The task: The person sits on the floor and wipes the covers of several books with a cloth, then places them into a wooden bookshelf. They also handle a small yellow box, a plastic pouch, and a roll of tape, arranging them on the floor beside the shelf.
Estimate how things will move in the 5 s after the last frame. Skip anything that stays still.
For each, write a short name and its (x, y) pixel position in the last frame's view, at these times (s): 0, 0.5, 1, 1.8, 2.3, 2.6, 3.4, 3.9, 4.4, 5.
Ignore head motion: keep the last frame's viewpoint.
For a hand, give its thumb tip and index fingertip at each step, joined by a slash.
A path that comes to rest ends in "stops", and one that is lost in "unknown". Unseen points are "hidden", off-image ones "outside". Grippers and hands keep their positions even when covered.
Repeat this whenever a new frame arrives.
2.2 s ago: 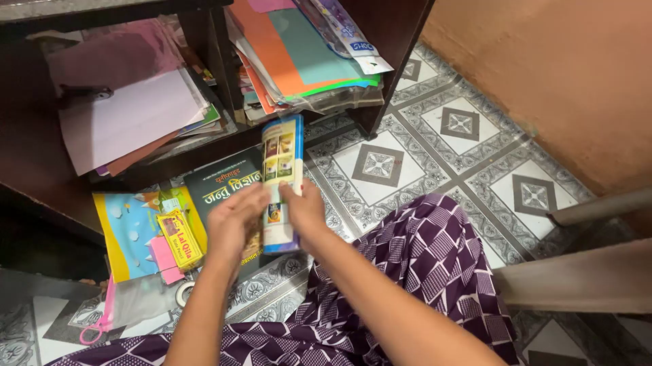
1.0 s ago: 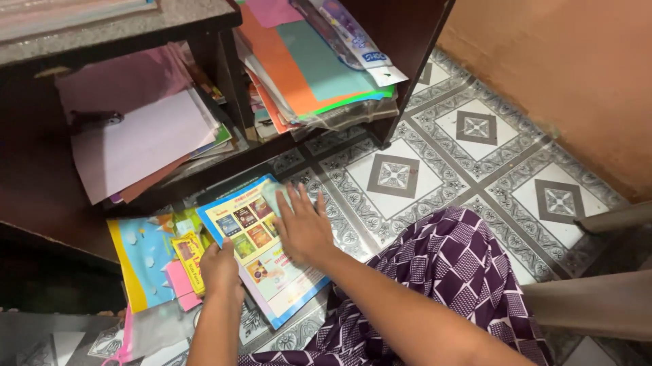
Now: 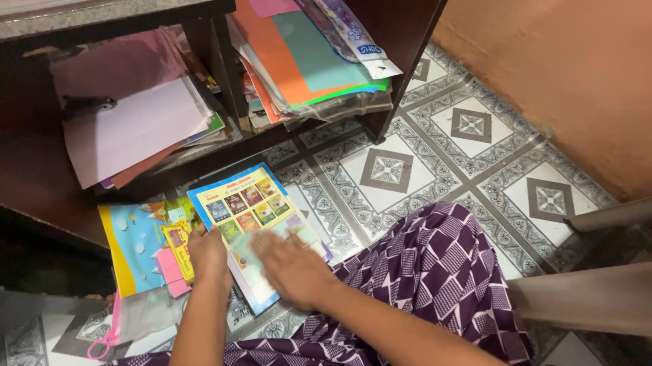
blue and white paperback book: (257, 230) (259, 232) (258, 230) (267, 251) (260, 236) (259, 231) (278, 247) (285, 248) stops
pale green cloth: (248, 247) (244, 285) (239, 272) (212, 205) (273, 195) (242, 264) (277, 183) (271, 173) (267, 173) (277, 184)
left hand: (215, 225)/(220, 218) (223, 229)/(226, 218) (228, 227)/(228, 222) (231, 222)/(232, 224) (227, 226)/(217, 224) (229, 231)/(230, 222) (268, 221)/(234, 186) (275, 219)/(245, 197) stops
right hand: (264, 276)/(252, 244) (283, 303)/(241, 271) (264, 296)/(245, 266) (237, 226)/(223, 195) (282, 219)/(285, 189) (261, 287)/(242, 256) (282, 207)/(288, 176) (278, 197)/(283, 171) (276, 198)/(279, 172) (280, 205)/(284, 178)

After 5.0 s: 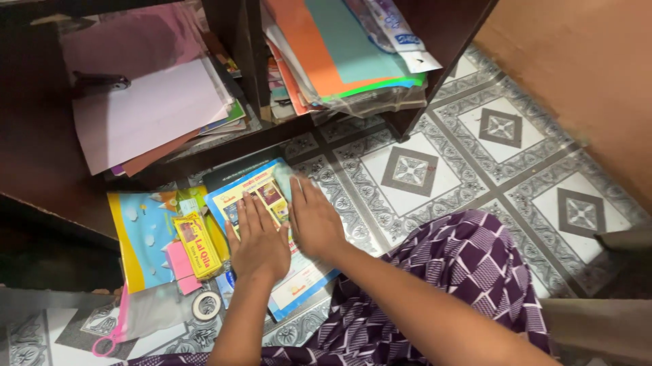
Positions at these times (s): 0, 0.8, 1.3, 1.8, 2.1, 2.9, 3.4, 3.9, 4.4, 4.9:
blue and white paperback book: (290, 247) (280, 231) (277, 227) (274, 229) (275, 228) (278, 267) (282, 245) (275, 228) stops
pale green cloth: (288, 184) (279, 172) (282, 242) (288, 235) (281, 248) (255, 203) (268, 173) (282, 261) (279, 264) (320, 210)
left hand: (284, 224)/(253, 198) (282, 227)/(254, 199) (280, 240)/(258, 204) (264, 253)/(254, 215) (264, 252)/(255, 216) (264, 231)/(241, 207) (261, 227)/(235, 203) (267, 229)/(240, 207) (267, 225)/(241, 217) (278, 230)/(241, 217)
right hand: (290, 206)/(296, 178) (282, 200)/(291, 169) (284, 283)/(281, 252) (294, 266)/(298, 224) (288, 279)/(275, 246) (264, 235)/(259, 202) (276, 198)/(276, 168) (286, 280)/(277, 249) (282, 291)/(273, 261) (323, 229)/(331, 205)

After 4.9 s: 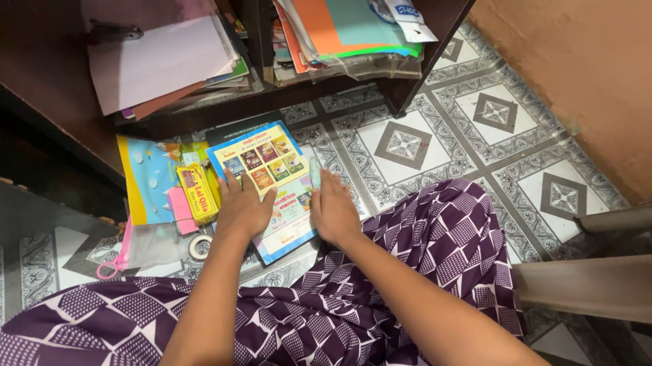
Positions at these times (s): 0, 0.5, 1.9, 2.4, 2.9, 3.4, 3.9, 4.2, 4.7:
blue and white paperback book: (272, 187) (273, 191) (270, 188) (267, 190) (269, 190) (274, 189) (271, 189) (273, 190) (245, 187)
pale green cloth: (315, 173) (310, 177) (288, 171) (258, 228) (309, 156) (318, 166) hidden hidden hidden
left hand: (273, 188)/(240, 175) (293, 214)/(255, 173) (283, 222)/(241, 175) (260, 193)/(227, 190) (272, 203)/(234, 172) (287, 200)/(256, 172) (285, 200)/(254, 172) (284, 199)/(254, 172) (296, 171)/(274, 155)
right hand: (316, 190)/(325, 169) (310, 190)/(315, 170) (291, 200)/(286, 173) (262, 269)/(249, 230) (308, 183)/(311, 160) (304, 181)/(311, 165) (304, 179)/(311, 170) (302, 182)/(307, 168) (302, 158)/(275, 169)

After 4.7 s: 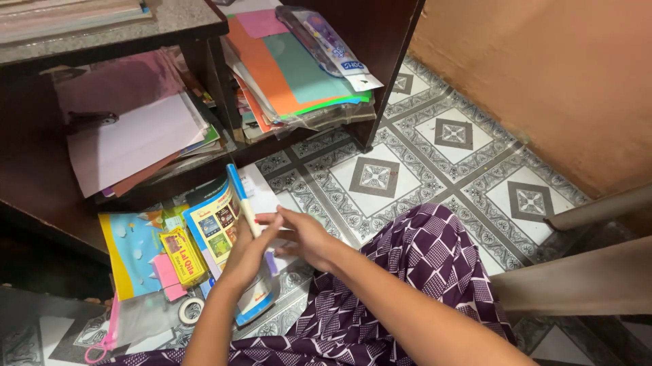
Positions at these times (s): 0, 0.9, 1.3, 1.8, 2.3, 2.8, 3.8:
blue and white paperback book: (229, 244) (247, 249) (233, 226) (216, 231) (221, 209) (220, 174) outside
left hand: (276, 221)/(255, 206) (245, 234)/(232, 219) (280, 234)/(244, 226) (239, 240)/(223, 223) (196, 207)/(203, 194) (202, 207)/(167, 171) outside
right hand: (281, 208)/(256, 222) (265, 216)/(248, 225) (281, 215)/(266, 229) (280, 233)/(285, 216) (258, 205)/(242, 216) (245, 161)/(243, 136) outside

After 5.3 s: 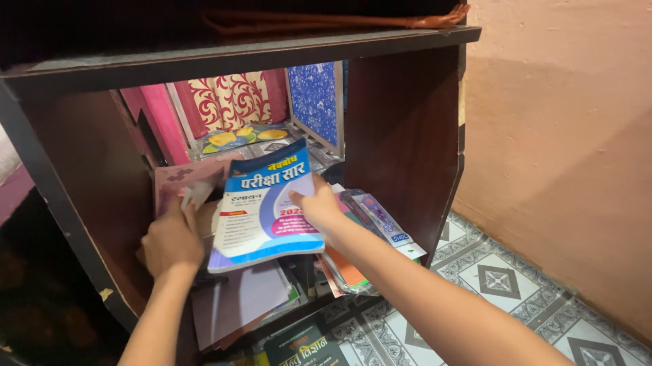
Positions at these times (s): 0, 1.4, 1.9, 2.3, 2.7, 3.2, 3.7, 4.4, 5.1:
blue and white paperback book: (267, 208) (203, 206) (204, 194) (218, 198) (203, 203) (203, 203) (203, 203) hidden hidden
dark green book with animal cover: (304, 351) (304, 351) (304, 351) (304, 351) (304, 351) (304, 351) (304, 351) (304, 351) outside
left hand: (191, 205)/(183, 198) (238, 234)/(224, 213) (232, 218)/(231, 201) (235, 235)/(213, 209) (252, 280)/(218, 241) outside/(275, 331) outside/(293, 355) outside outside
right hand: (290, 192)/(295, 178) (240, 192)/(240, 187) (231, 214)/(239, 194) (238, 226)/(246, 200) (259, 263)/(255, 220) (299, 345)/(278, 308) outside/(293, 353) outside outside

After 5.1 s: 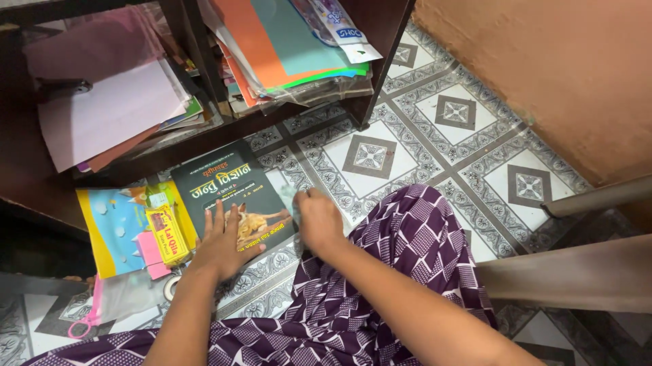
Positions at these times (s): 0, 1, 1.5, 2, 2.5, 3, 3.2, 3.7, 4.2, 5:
pale green cloth: (292, 197) (239, 160) (197, 172) (206, 140) (227, 186) (288, 180) (288, 188) (274, 234) (294, 188) (257, 190)
dark green book with animal cover: (234, 203) (248, 205) (252, 205) (254, 214) (255, 204) (243, 206) (239, 209) (246, 209) (241, 208) (252, 192)
left hand: (265, 250)/(232, 205) (229, 230)/(224, 199) (211, 219)/(179, 187) (219, 225)/(194, 194) (224, 228)/(204, 197) (235, 251)/(220, 212) (280, 274)/(226, 220) (275, 272)/(227, 214) (250, 222)/(216, 208) (212, 187)/(230, 197)
right hand: (307, 214)/(299, 203) (252, 186)/(259, 158) (233, 217)/(224, 191) (242, 182)/(220, 153) (253, 234)/(239, 208) (293, 202)/(291, 177) (293, 211)/(288, 184) (292, 274)/(251, 246) (289, 217)/(293, 187) (242, 218)/(250, 189)

